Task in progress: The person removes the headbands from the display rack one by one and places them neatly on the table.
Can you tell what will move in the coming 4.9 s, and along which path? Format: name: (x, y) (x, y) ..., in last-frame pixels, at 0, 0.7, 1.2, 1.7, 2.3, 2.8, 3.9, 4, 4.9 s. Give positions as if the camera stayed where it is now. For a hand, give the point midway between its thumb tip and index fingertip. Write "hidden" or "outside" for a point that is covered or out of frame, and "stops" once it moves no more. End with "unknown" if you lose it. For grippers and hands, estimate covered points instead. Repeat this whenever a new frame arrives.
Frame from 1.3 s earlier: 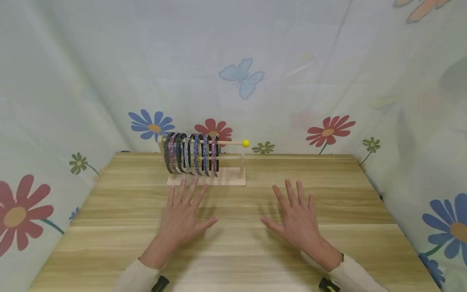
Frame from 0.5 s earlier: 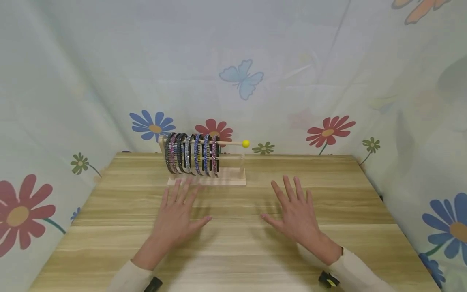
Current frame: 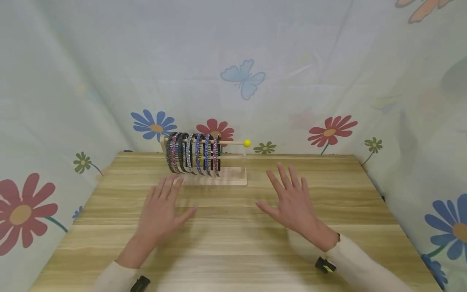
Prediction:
left hand: (185, 191) (164, 175) (166, 172) (169, 173) (173, 174) (174, 175) (175, 180) stops
right hand: (258, 186) (245, 173) (235, 164) (228, 161) (219, 160) (214, 160) (211, 160) (211, 161) (219, 157)

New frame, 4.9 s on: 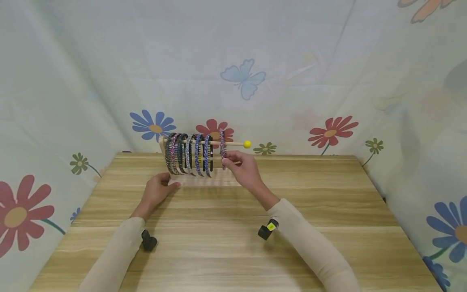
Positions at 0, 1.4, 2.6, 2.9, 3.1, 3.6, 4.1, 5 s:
pink rhinestone headband: (223, 148) (236, 135) (267, 133) (281, 133) (291, 134) (316, 140) (335, 148) (352, 166)
right hand: (219, 158) (230, 147) (256, 140) (268, 139) (277, 139) (299, 144) (314, 149) (329, 161)

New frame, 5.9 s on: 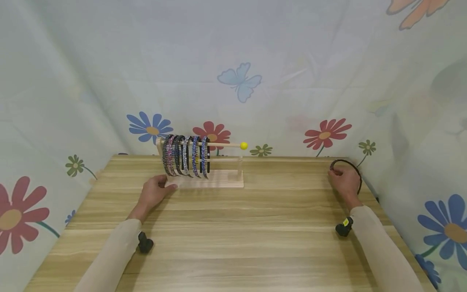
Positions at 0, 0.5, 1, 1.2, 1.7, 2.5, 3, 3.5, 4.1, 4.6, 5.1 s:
right hand: (324, 170) (321, 170) (321, 172) (321, 172) (320, 173) (323, 165) (308, 152) (282, 147) (250, 149) (222, 156) (206, 162)

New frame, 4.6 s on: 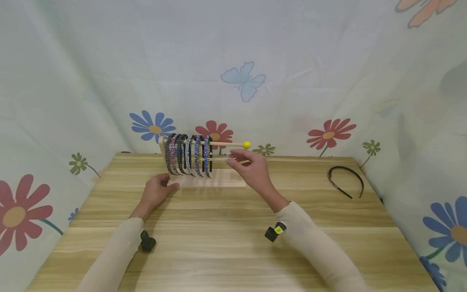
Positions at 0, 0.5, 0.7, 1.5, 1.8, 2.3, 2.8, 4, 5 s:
blue rhinestone headband: (208, 156) (208, 156) (208, 156) (207, 156) (208, 156) (211, 154) (216, 147) (232, 136) (259, 140)
right hand: (225, 156) (208, 162) (205, 162) (201, 161) (201, 161) (206, 159) (211, 156) (226, 147) (246, 146)

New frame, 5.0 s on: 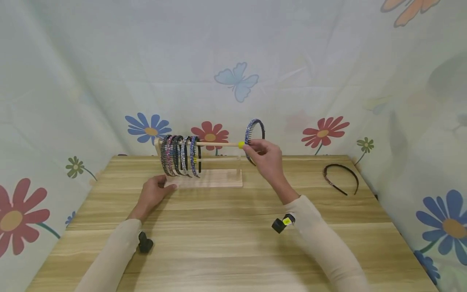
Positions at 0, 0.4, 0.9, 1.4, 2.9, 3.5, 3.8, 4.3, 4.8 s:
blue rhinestone headband: (255, 140) (269, 139) (289, 142) (301, 148) (305, 169) (305, 172) stops
right hand: (241, 146) (252, 144) (268, 144) (281, 145) (285, 163) (284, 167) (285, 168) (285, 167) (279, 153)

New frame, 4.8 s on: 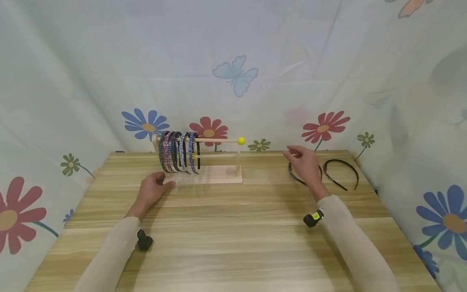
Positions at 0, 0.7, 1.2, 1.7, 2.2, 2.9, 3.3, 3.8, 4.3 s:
blue rhinestone headband: (193, 152) (193, 152) (193, 152) (193, 152) (193, 152) (196, 151) (200, 147) (203, 140) (211, 135)
right hand: (279, 149) (248, 144) (219, 150) (199, 155) (190, 156) (189, 156) (195, 154) (199, 150) (206, 144)

